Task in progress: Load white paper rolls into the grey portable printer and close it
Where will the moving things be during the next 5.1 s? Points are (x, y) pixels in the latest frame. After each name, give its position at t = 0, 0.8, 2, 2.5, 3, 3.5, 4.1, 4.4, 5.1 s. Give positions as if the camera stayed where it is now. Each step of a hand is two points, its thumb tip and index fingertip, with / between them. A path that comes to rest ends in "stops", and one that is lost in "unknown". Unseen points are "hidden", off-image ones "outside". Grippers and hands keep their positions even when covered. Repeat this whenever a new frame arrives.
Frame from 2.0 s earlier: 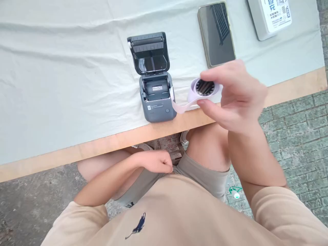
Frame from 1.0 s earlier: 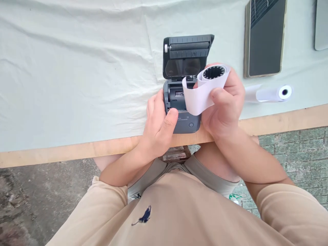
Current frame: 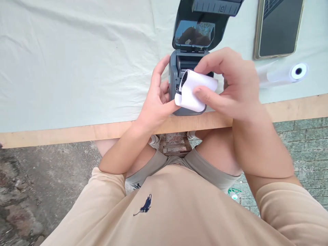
grey portable printer: (186, 77) (189, 84) (190, 82) (192, 84) (190, 82) (186, 84) (171, 83) stops
thin white paper roll with wide black core: (197, 87) (191, 83) (193, 102) (192, 102) (192, 82) (204, 82) (215, 83) (219, 81) (222, 82)
thick white paper roll with narrow core: (287, 74) (287, 74) (287, 74) (287, 74) (287, 74) (287, 74) (287, 74) (287, 74) (306, 71)
left hand: (192, 91)/(172, 54) (188, 91)/(171, 58) (167, 68)/(178, 76) (168, 73)/(177, 79) (180, 74)/(180, 72) (180, 80)/(178, 76) (162, 76)/(161, 72) (164, 73)/(162, 71) (164, 73)/(163, 72)
right hand: (192, 90)/(194, 81) (202, 74)/(196, 83) (188, 83)/(193, 52) (199, 86)/(223, 50) (194, 76)/(189, 71) (198, 89)/(203, 84) (213, 91)/(217, 80) (220, 92)/(213, 66) unknown

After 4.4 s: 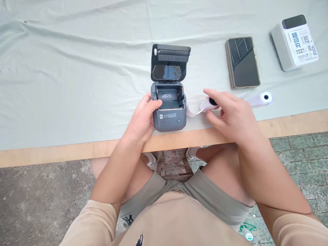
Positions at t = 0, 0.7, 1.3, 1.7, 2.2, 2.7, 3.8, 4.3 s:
grey portable printer: (169, 105) (168, 105) (168, 105) (166, 99) (169, 106) (170, 104) (172, 106) (187, 81)
thick white paper roll with narrow core: (260, 100) (270, 98) (284, 95) (169, 109) (171, 104) (172, 107) (173, 120) (188, 100)
left hand: (163, 98)/(162, 97) (164, 98)/(162, 97) (163, 98)/(163, 97) (160, 95)/(159, 100) (167, 102)/(162, 98) (171, 114)/(164, 98) (161, 87)/(168, 97) (169, 59)/(186, 71)

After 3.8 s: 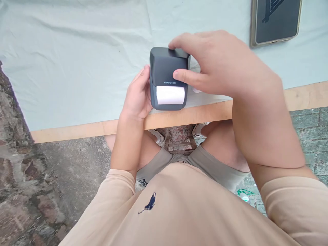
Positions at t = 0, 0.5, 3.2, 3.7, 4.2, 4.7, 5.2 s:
grey portable printer: (169, 79) (183, 40) (175, 15) (176, 10) (177, 7) (177, 10) (178, 11)
thick white paper roll with narrow core: (171, 95) (186, 68) outside outside (224, 3) (230, 6) (233, 13)
left hand: (152, 53)/(164, 67) (155, 4)/(180, 23) outside/(174, 6) outside outside outside outside
right hand: (175, 73)/(169, 55) (234, 4)/outside (204, 20)/(189, 7) (254, 19)/outside (253, 11)/outside (235, 30)/(241, 17) (229, 41)/(227, 28)

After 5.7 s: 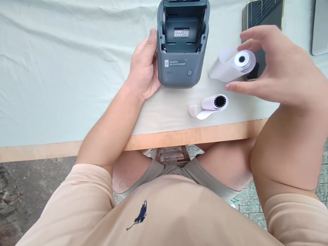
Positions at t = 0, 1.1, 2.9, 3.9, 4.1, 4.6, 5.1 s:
grey portable printer: (182, 44) (179, 40) (177, 101) (175, 109) (174, 109) (177, 109) (177, 112)
thin white paper roll with wide black core: (214, 103) (185, 59) (180, 99) (176, 125) (174, 127) (174, 127) (182, 106)
left hand: (153, 23)/(177, 31) (158, 8)/(176, 38) (174, 116)/(172, 91) (150, 94)/(171, 101) (149, 94)/(172, 98) (156, 94)/(167, 97) (156, 94)/(167, 96)
right hand: (225, 89)/(236, 42) (176, 68)/(180, 39) (207, 87)/(214, 41) (174, 112)/(178, 84) (175, 115)/(176, 87) (182, 128)/(183, 93) (198, 97)/(207, 105)

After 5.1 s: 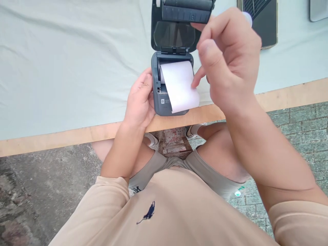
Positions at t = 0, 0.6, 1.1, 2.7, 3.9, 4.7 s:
thin white paper roll with wide black core: (179, 81) (176, 88) (205, 76) hidden (212, 84) (212, 84)
thick white paper roll with narrow core: (247, 19) (247, 19) (247, 19) (240, 53) (176, 84) (178, 104)
left hand: (151, 66)/(163, 68) (164, 77)/(169, 73) (157, 71)/(162, 72) (157, 70)/(162, 72) (170, 95)/(166, 74) (152, 69)/(166, 76)
right hand: (191, 47)/(202, 62) (177, 90)/(188, 83) (197, 87)/(185, 66) (198, 90)/(189, 74) (205, 20)/outside (175, 83)/(178, 61)

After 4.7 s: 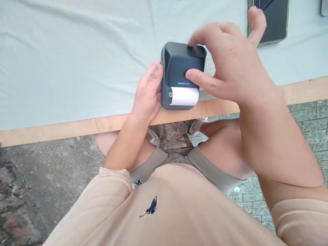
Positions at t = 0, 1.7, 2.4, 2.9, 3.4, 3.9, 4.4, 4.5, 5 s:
thin white paper roll with wide black core: (223, 73) (223, 73) (249, 59) (179, 72) (186, 64) (178, 72) (182, 77) (182, 99) (180, 98)
thick white paper roll with narrow core: (184, 96) hidden (255, 35) stops
left hand: (161, 57)/(174, 66) (167, 61)/(172, 64) (167, 63)/(172, 62) (167, 58)/(171, 65) (164, 60)/(170, 65) (172, 67)/(171, 65) (175, 86)/(173, 66) (176, 84)/(174, 66) (161, 58)/(175, 64)

